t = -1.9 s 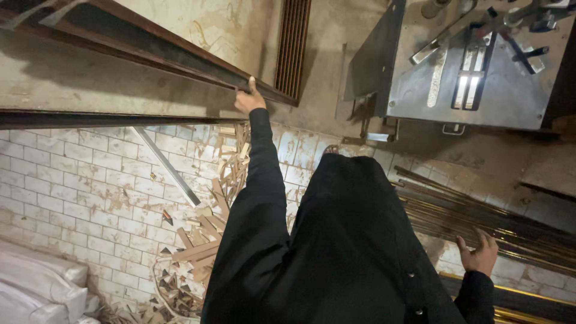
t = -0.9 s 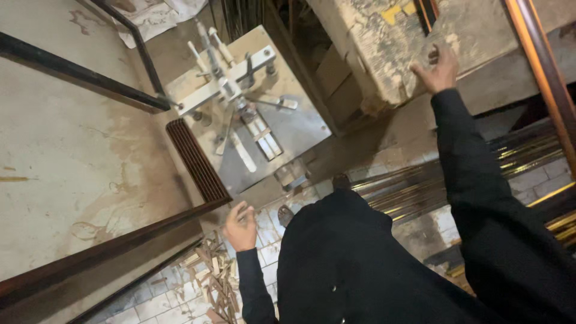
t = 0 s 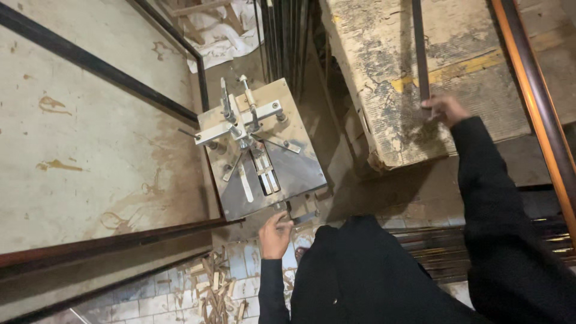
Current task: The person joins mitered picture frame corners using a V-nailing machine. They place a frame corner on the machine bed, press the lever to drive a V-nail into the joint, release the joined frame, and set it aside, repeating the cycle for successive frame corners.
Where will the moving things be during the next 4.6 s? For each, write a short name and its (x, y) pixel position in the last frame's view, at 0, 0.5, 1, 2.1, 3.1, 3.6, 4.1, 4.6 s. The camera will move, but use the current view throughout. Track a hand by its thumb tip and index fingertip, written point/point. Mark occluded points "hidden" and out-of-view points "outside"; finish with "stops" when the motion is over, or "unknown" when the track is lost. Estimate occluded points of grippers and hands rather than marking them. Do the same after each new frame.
shorter brown and orange frame moulding: (420, 47) (411, 98) (404, 115) (242, 192) (218, 186) (168, 200) (200, 202) (224, 250)
longer brown and orange frame moulding: (535, 95) (535, 95) (535, 95) (544, 153) (508, 198) (463, 138) (431, 178) (364, 217)
left hand: (291, 222)/(285, 212) (328, 214)/(328, 200) (341, 203)/(340, 179) (278, 186)/(265, 174) (280, 195)/(269, 184) (265, 222)/(254, 210) (221, 269)/(201, 258) (228, 268)/(213, 248)
right hand: (418, 100)/(424, 91) (402, 173)/(400, 168) (379, 214)/(384, 198) (531, 180)/(566, 162) (490, 201)/(513, 193) (454, 215)/(479, 205) (401, 211)/(431, 203) (369, 226)/(365, 198)

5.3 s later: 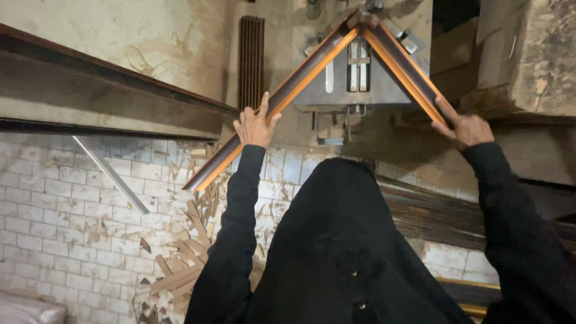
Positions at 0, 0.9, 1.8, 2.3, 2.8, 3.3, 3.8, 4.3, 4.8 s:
shorter brown and orange frame moulding: (273, 104) (273, 106) (278, 103) (278, 111) (279, 118) (281, 118) stops
left hand: (281, 115)/(267, 91) (312, 85)/(303, 59) (341, 50)/(330, 29) unknown
right hand: (431, 123)/(438, 90) (385, 60)/(391, 40) unknown

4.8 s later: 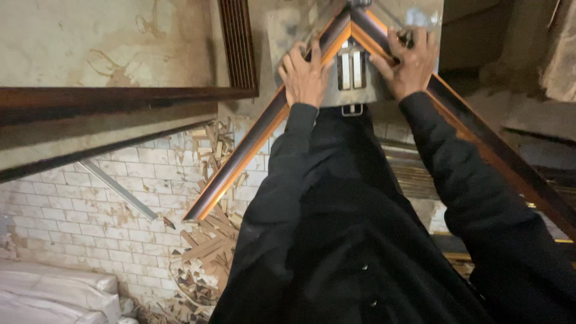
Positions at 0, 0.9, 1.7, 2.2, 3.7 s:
shorter brown and orange frame moulding: (271, 118) (266, 114) (266, 103) stops
longer brown and orange frame moulding: (473, 126) (486, 129) (487, 116) (485, 112) (489, 116)
left hand: (330, 60)/(315, 36) (333, 44)/(316, 15) (281, 95)/(256, 82) (291, 94)/(262, 81) (293, 96)/(265, 82)
right hand: (374, 60)/(392, 36) (375, 43)/(394, 8) (374, 32)/outside (376, 37)/(394, 6) (379, 36)/(396, 7)

